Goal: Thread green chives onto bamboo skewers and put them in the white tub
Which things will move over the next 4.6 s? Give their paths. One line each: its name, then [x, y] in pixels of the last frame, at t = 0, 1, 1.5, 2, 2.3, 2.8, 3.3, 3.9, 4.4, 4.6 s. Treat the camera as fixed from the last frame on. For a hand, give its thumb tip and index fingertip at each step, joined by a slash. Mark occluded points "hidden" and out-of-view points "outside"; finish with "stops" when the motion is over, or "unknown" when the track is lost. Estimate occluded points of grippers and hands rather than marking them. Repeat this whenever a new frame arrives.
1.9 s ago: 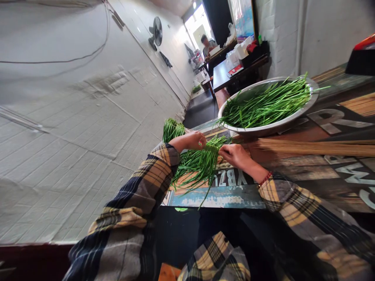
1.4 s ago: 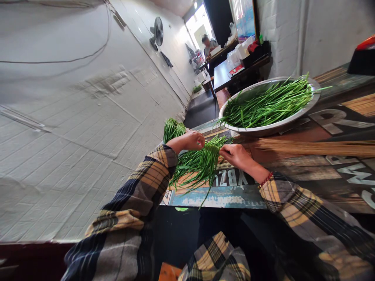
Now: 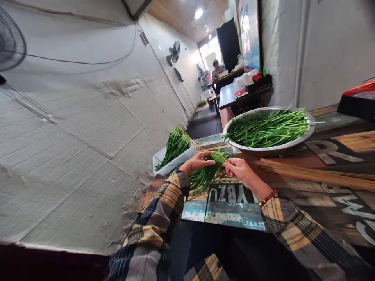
bamboo skewer threaded with green chives: [206, 172] [205, 173] [201, 170] [217, 173] [217, 177] [213, 179] [216, 178] stops
left hand: [219, 165]/[219, 160] [217, 168]/[217, 165] [208, 172]/[209, 166] [221, 182]/[225, 166] [215, 188]/[214, 168] [210, 189]/[211, 172] [216, 162]/[218, 161] [213, 163]/[216, 163] [216, 164]/[218, 166] [216, 165]/[218, 166]

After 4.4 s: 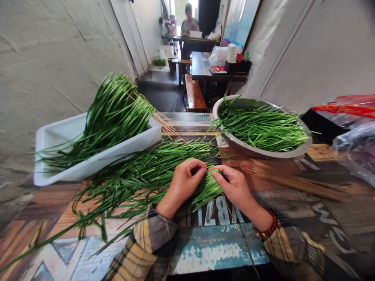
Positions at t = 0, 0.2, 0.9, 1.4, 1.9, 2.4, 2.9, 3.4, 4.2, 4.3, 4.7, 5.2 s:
left hand: [205, 168]/[208, 171] [204, 169]/[207, 172] [203, 170]/[208, 173] [205, 170]/[210, 173] [205, 170]/[209, 173] [206, 171]/[211, 173] [203, 172]/[208, 172] [203, 176]/[213, 179] [197, 164]/[199, 166] [197, 163]/[199, 165] [197, 164]/[200, 167] [203, 171]/[206, 173]

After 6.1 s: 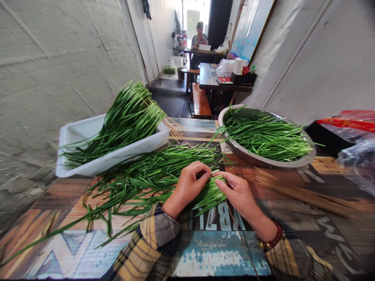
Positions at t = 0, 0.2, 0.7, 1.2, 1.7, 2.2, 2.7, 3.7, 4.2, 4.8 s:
left hand: [208, 174]/[212, 177] [209, 173]/[212, 177] [209, 173]/[212, 177] [211, 174]/[214, 179] [211, 176]/[213, 181] [209, 180]/[214, 181] [206, 174]/[208, 177] [209, 175]/[212, 176] [203, 173]/[205, 172] [199, 172]/[201, 172]
right hand: [216, 181]/[211, 176] [216, 182]/[211, 177] [217, 182]/[212, 177] [216, 182]/[216, 169] [214, 182]/[215, 175] [224, 174]/[217, 172] [232, 168]/[226, 167] [216, 179]/[215, 176] [215, 181]/[214, 179] [215, 182]/[214, 180]

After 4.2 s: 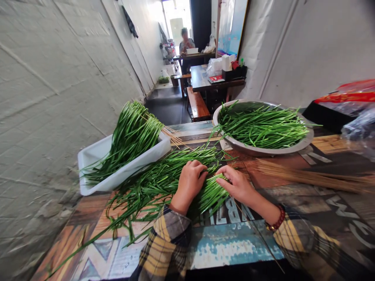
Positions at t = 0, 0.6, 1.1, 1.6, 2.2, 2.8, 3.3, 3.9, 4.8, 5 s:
left hand: [207, 173]/[209, 171] [204, 172]/[205, 172] [203, 171]/[206, 173] [205, 171]/[208, 173] [212, 173]/[215, 174] [213, 172]/[215, 174] [212, 172]/[216, 176] [212, 172]/[216, 176] [214, 173]/[216, 178] [216, 174]/[219, 175]

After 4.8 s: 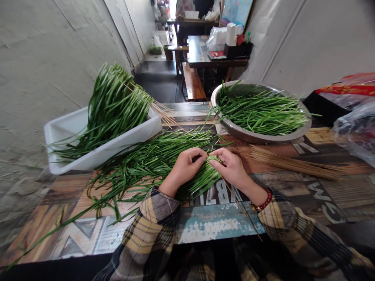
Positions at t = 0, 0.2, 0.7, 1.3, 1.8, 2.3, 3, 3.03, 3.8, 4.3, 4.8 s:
bamboo skewer threaded with green chives: [203, 177] [204, 177] [205, 178] [190, 178] hidden hidden [142, 248] [141, 242] [143, 159] [129, 129] [61, 120]
left hand: [206, 157]/[208, 162] [208, 157]/[211, 160] [211, 159]/[209, 166] [193, 140]/[192, 146] unknown
right hand: [211, 161]/[210, 157] [210, 160]/[210, 157] [212, 156]/[208, 156] [222, 161]/[214, 161] unknown

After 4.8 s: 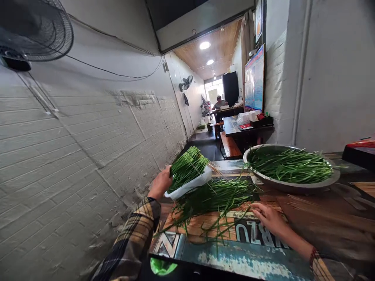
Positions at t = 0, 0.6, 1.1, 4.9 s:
bamboo skewer threaded with green chives: [186, 167] [195, 159] [199, 158] [199, 158]
left hand: [172, 176]/[173, 168] [197, 174]/[189, 163] [198, 177]/[195, 178] [248, 231]/[252, 221]
right hand: [253, 211]/[248, 209] [254, 209]/[249, 208] [254, 207]/[249, 206] [291, 197]/[289, 188]

